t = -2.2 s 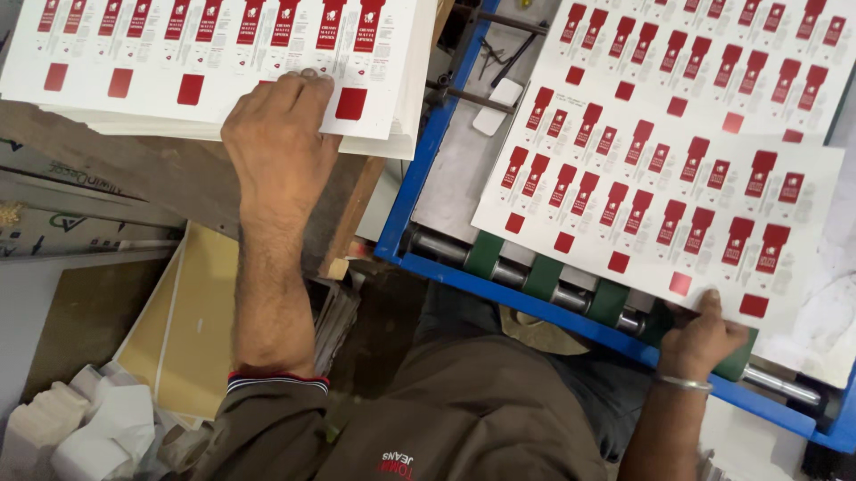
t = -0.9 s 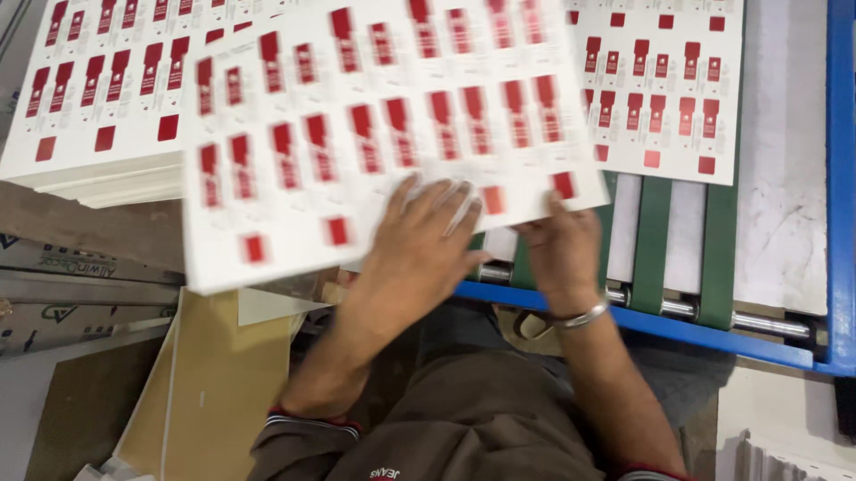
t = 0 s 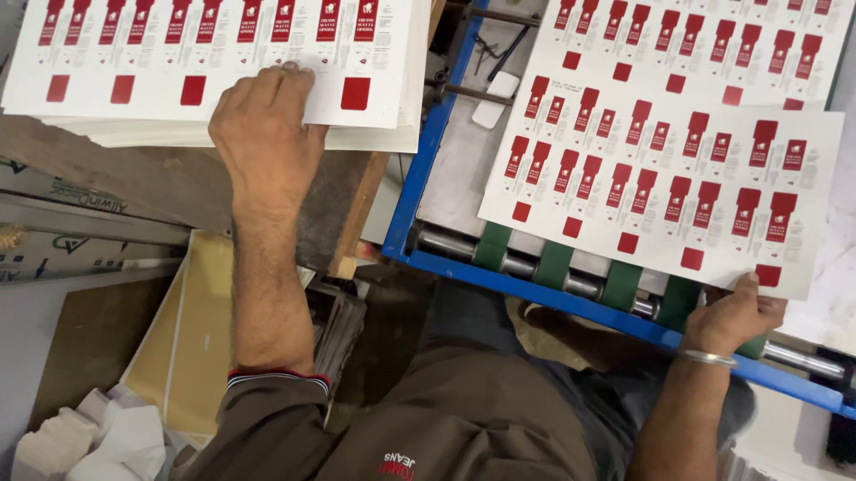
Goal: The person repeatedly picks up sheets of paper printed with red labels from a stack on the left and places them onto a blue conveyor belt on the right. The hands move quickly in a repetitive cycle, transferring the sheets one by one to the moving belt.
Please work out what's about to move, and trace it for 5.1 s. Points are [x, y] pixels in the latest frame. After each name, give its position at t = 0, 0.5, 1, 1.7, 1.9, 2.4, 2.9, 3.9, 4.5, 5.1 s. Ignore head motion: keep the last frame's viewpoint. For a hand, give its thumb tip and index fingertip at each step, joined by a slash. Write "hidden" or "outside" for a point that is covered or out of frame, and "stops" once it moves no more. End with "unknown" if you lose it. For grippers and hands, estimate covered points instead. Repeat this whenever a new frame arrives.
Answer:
white sheet with red labels: [658, 180] [659, 135] [826, 43] [826, 43] [826, 43] [826, 43] [826, 43] hidden hidden hidden
white sheet with red labels: [207, 33] [205, 23] [212, 27] [444, 64] [567, 87] [682, 156] [675, 129] [698, 4] stops
white sheet with red labels: hidden hidden hidden [119, 22] [119, 22] [223, 20] [218, 20] [672, 89] [673, 145] [603, 65]
white sheet with red labels: hidden hidden hidden hidden hidden hidden hidden outside outside [231, 24]
left hand: [315, 108]/[304, 80] [306, 110]/[297, 83] [302, 125]/[291, 93] [529, 235]/[528, 180] [450, 206]/[418, 142] [333, 127]/[319, 92] [327, 131]/[318, 100] [361, 131]/[313, 65] [317, 117]/[311, 92] [344, 135]/[345, 80]
right hand: [753, 269]/[768, 251] [726, 250]/[715, 238] [670, 274]/[658, 264] [570, 200]/[569, 160] [663, 189]/[676, 166] [741, 246]/[754, 229] [727, 215]/[720, 202] [725, 203]/[747, 189] [735, 254]/[747, 233] [625, 234]/[613, 214]

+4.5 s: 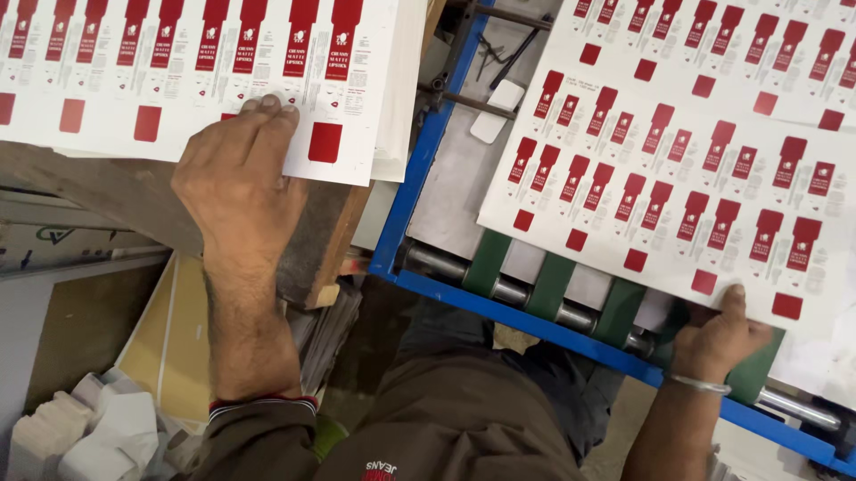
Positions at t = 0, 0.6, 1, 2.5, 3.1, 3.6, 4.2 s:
white sheet with red labels: [671, 194] [571, 183] [571, 183] [571, 183] [571, 183] hidden hidden
white sheet with red labels: [181, 51] [158, 88] [423, 112] [722, 144] stops
white sheet with red labels: hidden hidden [63, 92] [177, 49] [357, 72] [686, 140] [671, 194]
white sheet with red labels: hidden hidden hidden hidden [64, 26] [190, 25] [191, 41]
left hand: [293, 139]/[285, 114] [320, 163]/[318, 108] [467, 261]/[448, 180] [309, 164]/[303, 119] [442, 239]/[450, 180] [347, 147]/[305, 73] [311, 134]/[299, 106]
right hand: [735, 286]/[750, 264] [619, 266]/[608, 241] [594, 218]/[612, 172] [719, 274]/[709, 260] [545, 254]/[534, 220] [743, 248]/[770, 235] [741, 291]/[762, 272]

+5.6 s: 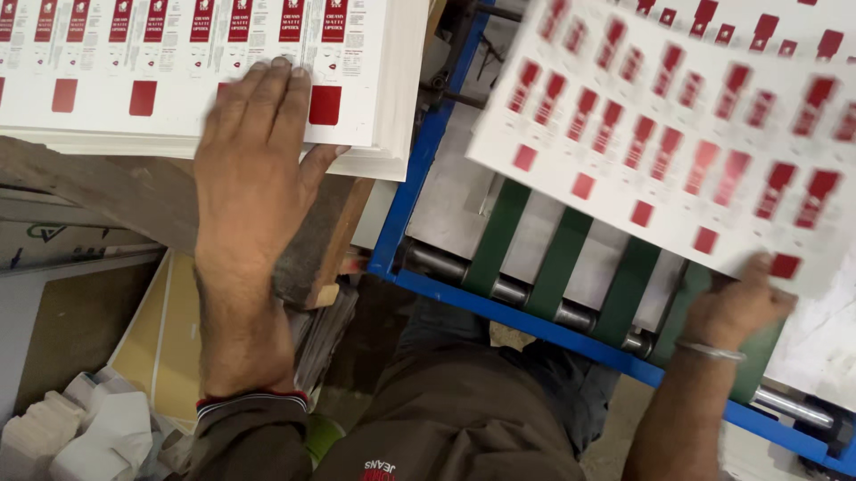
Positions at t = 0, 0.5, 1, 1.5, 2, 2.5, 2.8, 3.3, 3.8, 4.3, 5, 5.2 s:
white sheet with red labels: [671, 136] [662, 221] [674, 174] [755, 8] [755, 8] [755, 8] [755, 8] [755, 8] [755, 8] hidden hidden hidden
white sheet with red labels: [181, 37] [188, 44] [181, 39] [252, 40] [591, 112] [665, 214] [665, 203] [664, 156] [678, 114] [707, 83] [734, 12] [734, 12]
white sheet with red labels: hidden hidden hidden outside outside [171, 25] [176, 26] [177, 23] [158, 19] [180, 21] [700, 124] [695, 165]
white sheet with red labels: hidden hidden hidden hidden hidden hidden hidden hidden hidden hidden [178, 10] [193, 18]
left hand: [342, 148]/[302, 79] [311, 141]/[298, 113] [310, 148]/[298, 119] [356, 197]/[365, 148] [386, 204]/[352, 129] [308, 126]/[293, 103] [305, 134]/[296, 109] [279, 146]/[276, 100] [259, 112]/[258, 75] [285, 131]/[293, 79] [341, 141]/[305, 68] [316, 129]/[306, 95]
right hand: [761, 250]/[785, 237] [751, 324]/[773, 313] [726, 292]/[727, 274] [593, 263]/[584, 233] [694, 237]/[728, 209] [739, 311]/[767, 290] [741, 296]/[765, 274] [706, 290]/[700, 277] [653, 210]/[695, 186] [632, 163]/[675, 129] [754, 231]/[784, 221] [749, 266]/[779, 259]

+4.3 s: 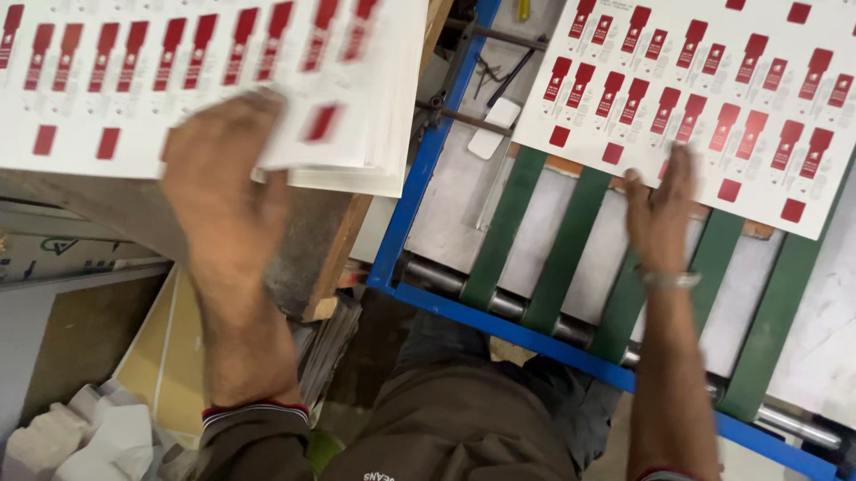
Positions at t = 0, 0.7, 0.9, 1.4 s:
white sheet with red labels: [693, 96] [713, 29] stops
white sheet with red labels: [181, 56] [684, 136] [684, 176] [675, 149]
left hand: [281, 153]/[287, 104] [335, 160]/[299, 93] [311, 149]/[301, 118] [302, 152]/[298, 126]
right hand: [623, 175]/[664, 140] [748, 239]/[778, 229] [746, 275]/[776, 266] [753, 238]/[753, 218]

